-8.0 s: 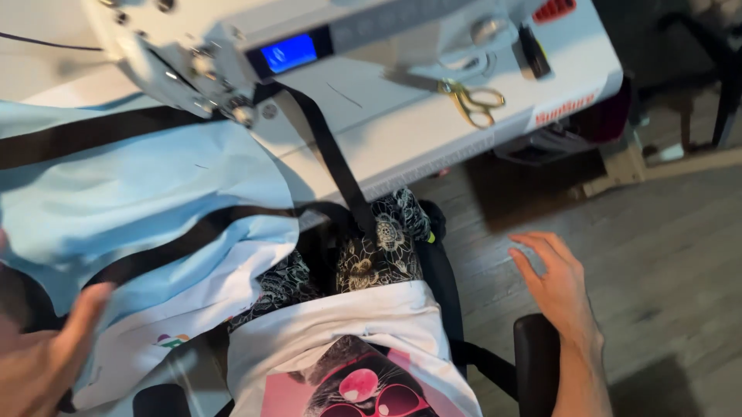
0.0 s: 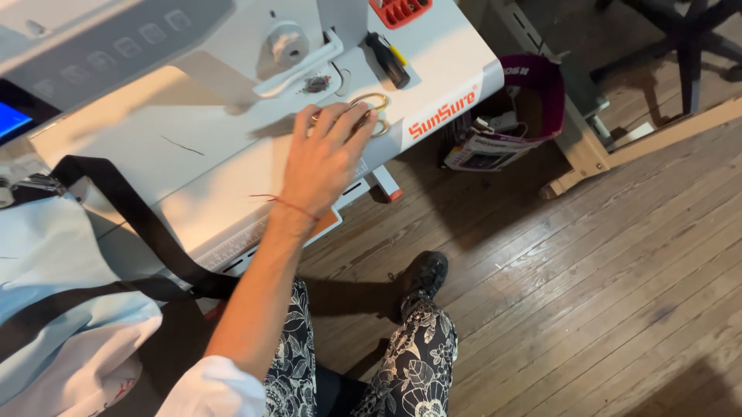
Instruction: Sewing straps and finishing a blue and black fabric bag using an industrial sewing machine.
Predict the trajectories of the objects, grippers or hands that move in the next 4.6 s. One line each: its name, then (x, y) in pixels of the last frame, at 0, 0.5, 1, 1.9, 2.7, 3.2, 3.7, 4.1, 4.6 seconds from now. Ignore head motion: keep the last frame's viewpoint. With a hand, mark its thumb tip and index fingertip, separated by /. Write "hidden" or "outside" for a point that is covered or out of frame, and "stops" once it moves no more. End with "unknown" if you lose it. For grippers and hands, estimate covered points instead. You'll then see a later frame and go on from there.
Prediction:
blue and black fabric bag with straps: (56, 295) (56, 295) (56, 295) (8, 302) (39, 308) (142, 313) (201, 292) (228, 269) (227, 268)
gold-handled scissors: (348, 117) (328, 116) stops
left hand: (358, 143)/(370, 113) (359, 213)/(369, 187) outside outside outside outside outside outside/(42, 283) (56, 237)/(77, 228)

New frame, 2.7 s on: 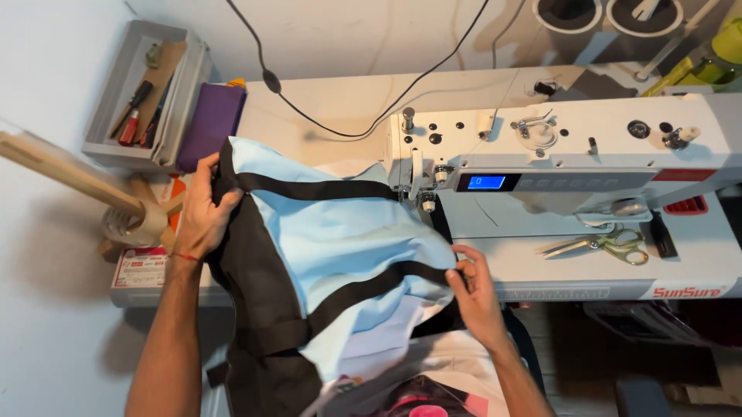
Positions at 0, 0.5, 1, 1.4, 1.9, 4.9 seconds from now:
blue and black fabric bag with straps: (325, 264) (385, 305) (460, 318) (459, 305) (454, 302) (458, 286)
left hand: (240, 190)/(223, 154) (279, 283)/(238, 257) (363, 410)/(328, 315) (343, 244)/(352, 252) (379, 228)/(377, 224) (387, 219)/(399, 212)
right hand: (446, 275)/(452, 249) (490, 222)/(476, 210) (495, 229)/(497, 224) (436, 256)/(420, 233) (449, 251)/(441, 236) unknown

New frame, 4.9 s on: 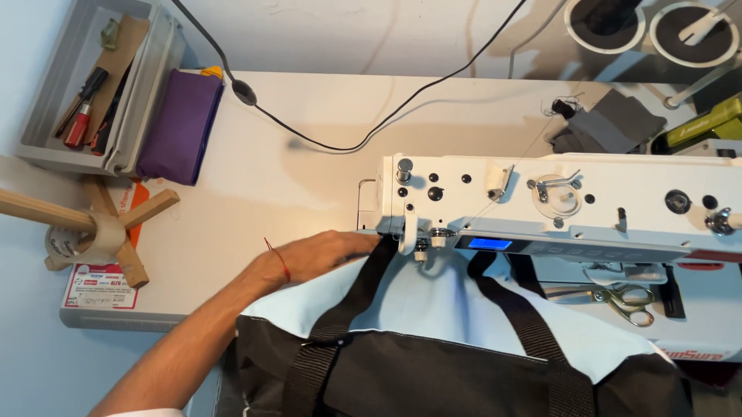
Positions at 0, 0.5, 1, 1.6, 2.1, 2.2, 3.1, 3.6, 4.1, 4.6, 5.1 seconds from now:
blue and black fabric bag with straps: (441, 330) (440, 337) (439, 339) (430, 347) (431, 350) (432, 350) (433, 350) (432, 349) (434, 350) stops
left hand: (367, 258)/(381, 247) (357, 269)/(385, 262) (356, 263)/(383, 262) (368, 273)/(371, 268) (362, 279)/(376, 254) (363, 278)/(383, 252) (366, 278)/(382, 262) stops

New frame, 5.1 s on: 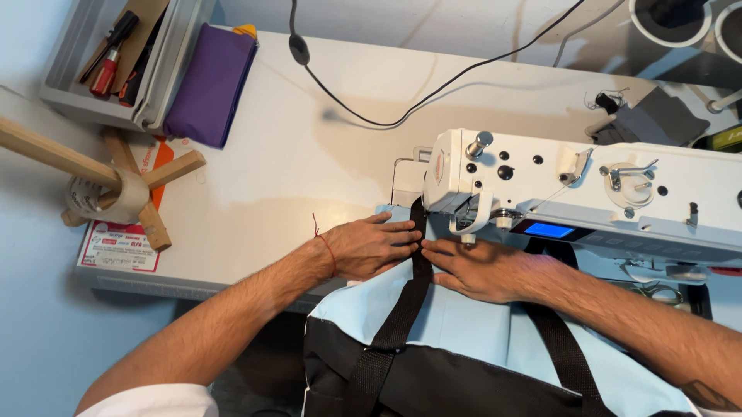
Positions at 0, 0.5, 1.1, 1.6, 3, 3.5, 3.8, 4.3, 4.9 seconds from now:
blue and black fabric bag with straps: (470, 343) (469, 346) (468, 343) (467, 343) (465, 343) (463, 345) (466, 343) (469, 344) (469, 322)
right hand: (437, 277)/(429, 251) (438, 281)/(436, 250) (436, 279)/(428, 250) (437, 279)/(428, 249) (439, 277)/(455, 235) (442, 271)/(456, 241) (443, 269)/(459, 239) (443, 268)/(469, 256) (442, 273)/(442, 243)

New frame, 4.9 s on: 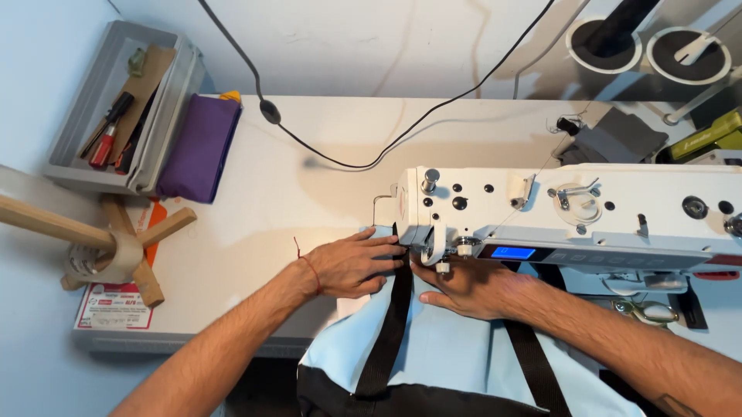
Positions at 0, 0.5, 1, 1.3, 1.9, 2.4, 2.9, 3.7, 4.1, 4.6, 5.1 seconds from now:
blue and black fabric bag with straps: (454, 347) (444, 349) (441, 350) (440, 351) (440, 357) (456, 353) stops
right hand: (423, 299)/(422, 269) (421, 299)/(418, 272) (527, 310)/(519, 289) (514, 296)/(498, 283) (492, 316)/(513, 309) (551, 309)/(531, 284) (509, 308)/(496, 298) (423, 305)/(411, 265) (422, 296)/(411, 262) (420, 294)/(414, 268) (423, 293)/(420, 271)

